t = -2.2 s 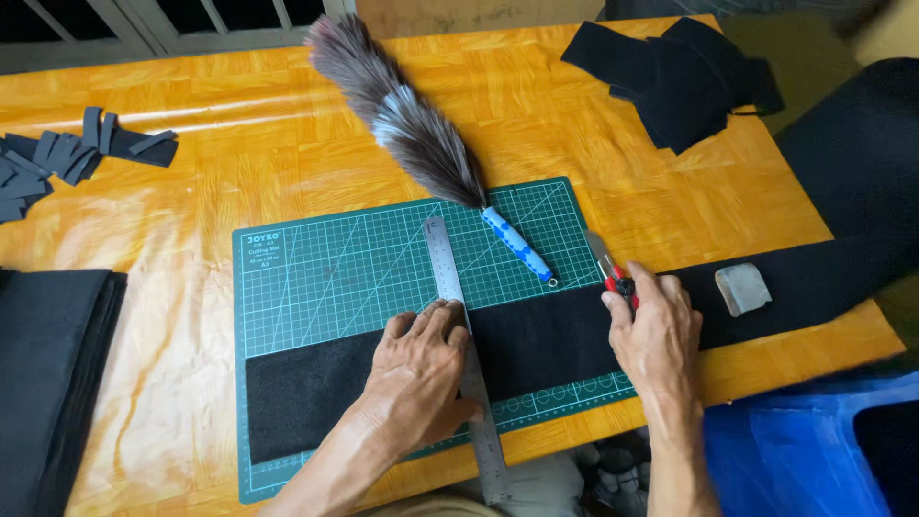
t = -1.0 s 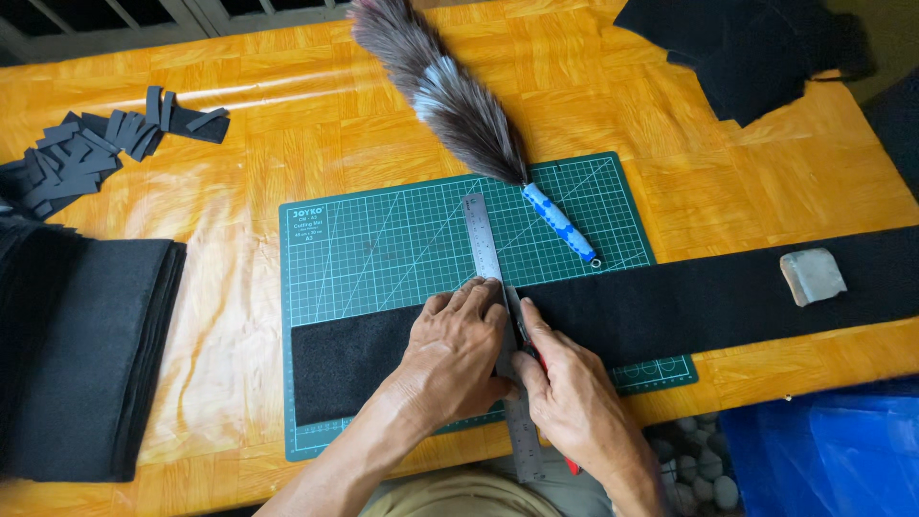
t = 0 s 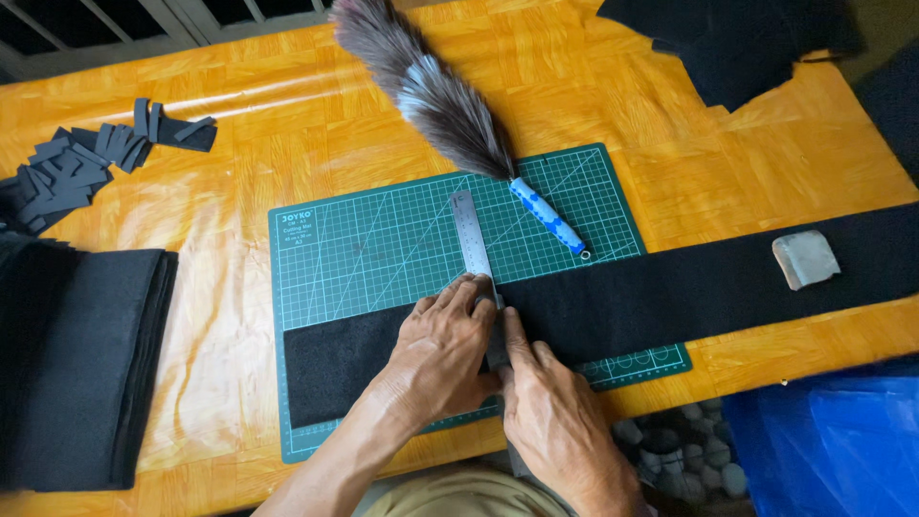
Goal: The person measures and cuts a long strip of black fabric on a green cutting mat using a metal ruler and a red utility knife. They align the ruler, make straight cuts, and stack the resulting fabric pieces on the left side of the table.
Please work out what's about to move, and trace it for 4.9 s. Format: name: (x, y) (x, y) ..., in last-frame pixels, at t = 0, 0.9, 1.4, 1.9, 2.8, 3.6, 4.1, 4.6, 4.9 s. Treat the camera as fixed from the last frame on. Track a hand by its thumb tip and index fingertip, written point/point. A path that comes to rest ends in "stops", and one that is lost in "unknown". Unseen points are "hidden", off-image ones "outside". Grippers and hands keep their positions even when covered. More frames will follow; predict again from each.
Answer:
red utility knife: (504, 342) (517, 402) (529, 435) (571, 359) (546, 351) (505, 336) (503, 354) (512, 395) (517, 413)
left hand: (504, 392)/(489, 323) (510, 397)/(489, 327) (511, 400)/(491, 322) (513, 400)/(490, 320) (507, 398)/(488, 324) (502, 392)/(493, 302) stops
right hand: (506, 379)/(508, 315) (516, 451)/(520, 375) (528, 489)/(532, 412) (521, 407)/(581, 311) (529, 376)/(547, 307) (502, 365)/(509, 304) (499, 390)/(509, 323) (512, 441)/(517, 367) (517, 463)/(521, 380)

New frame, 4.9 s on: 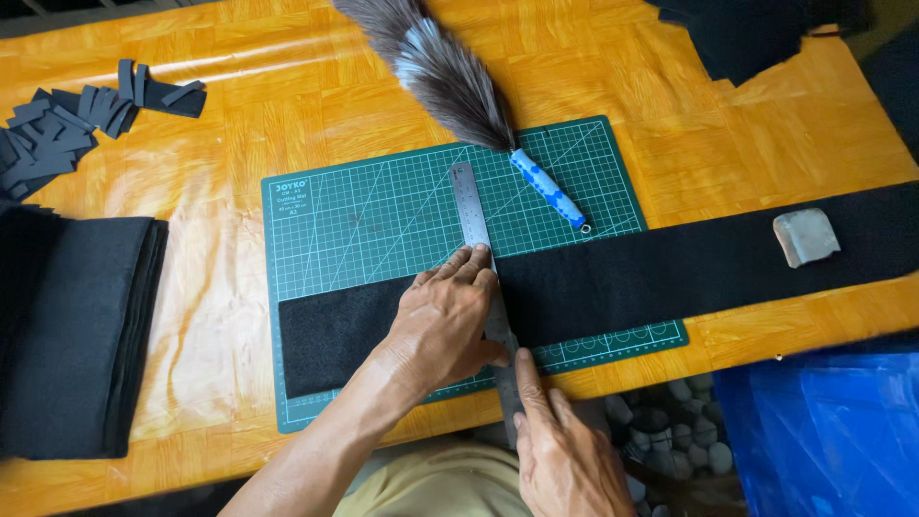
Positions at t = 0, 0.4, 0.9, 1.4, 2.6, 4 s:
red utility knife: (515, 385) (519, 395) (525, 404) (517, 312) (504, 306) (508, 342)
right hand: (514, 433)/(520, 353) (517, 442)/(521, 367) (523, 453)/(530, 375) (509, 342)/(522, 276) (501, 338)/(508, 276) (509, 380)/(510, 310)

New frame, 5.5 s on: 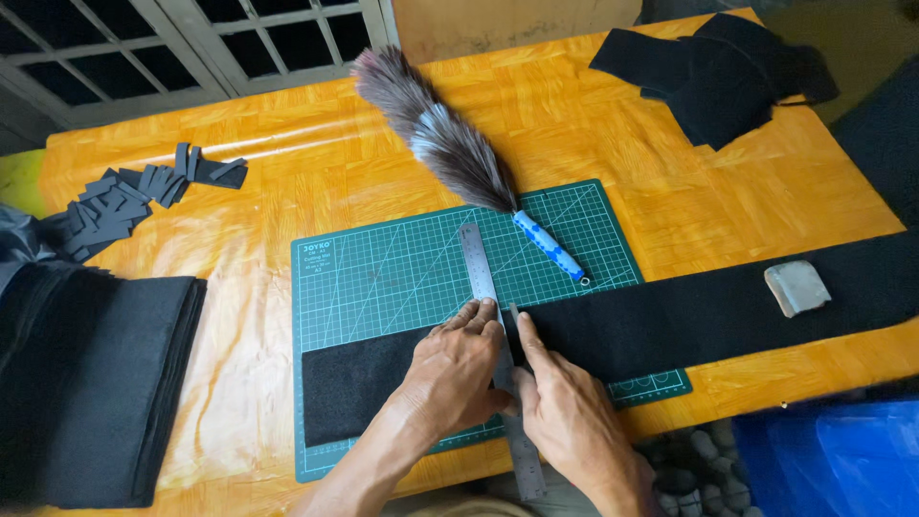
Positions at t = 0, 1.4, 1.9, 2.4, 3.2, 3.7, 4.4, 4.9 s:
red utility knife: (521, 352) (510, 358) (513, 393) (528, 439) (582, 357) (583, 354) (581, 208) (610, 198)
left hand: (510, 416)/(495, 327) (502, 407)/(500, 326) (511, 417)/(495, 330) (512, 419)/(497, 330) (510, 420)/(496, 331) (515, 424)/(495, 356) (456, 432)/(416, 351) (355, 418)/(294, 365)
right hand: (518, 381)/(522, 319) (514, 390)/(510, 325) (516, 430)/(515, 362) (530, 491)/(528, 413) (563, 384)/(572, 342) (563, 382)/(575, 334) (583, 229)/(581, 199) (619, 217)/(606, 188)

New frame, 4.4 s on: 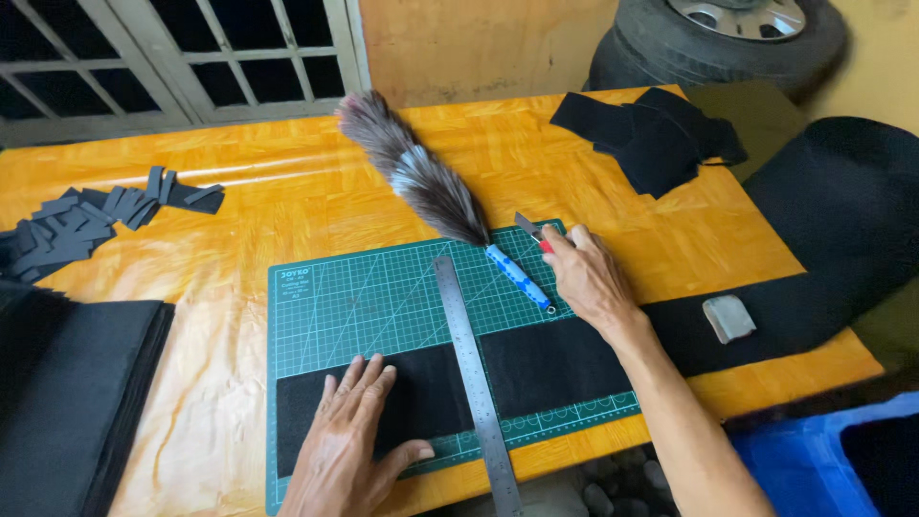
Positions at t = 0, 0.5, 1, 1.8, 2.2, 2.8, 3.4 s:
red utility knife: (544, 246) (569, 238) (585, 265) (603, 272) stops
feather duster with blue handle: (432, 191) (432, 191) (432, 191) (432, 191) (434, 196) (429, 194) (381, 248)
cut rectangle of black fabric: (382, 405) (382, 405) (382, 405) (382, 405) (371, 399) (279, 398) (252, 361)
left hand: (431, 457)/(393, 377) (328, 446)/(268, 393) (319, 438)/(255, 394) (315, 431)/(301, 358) (318, 426)/(305, 393) (253, 447)/(222, 433) (248, 411)/(219, 415)
right hand: (548, 264)/(546, 237) (578, 254)/(566, 229) (570, 284)/(573, 252) (466, 380)/(475, 345) (462, 336)/(479, 300) (490, 273)/(481, 239) (476, 345)/(431, 311)

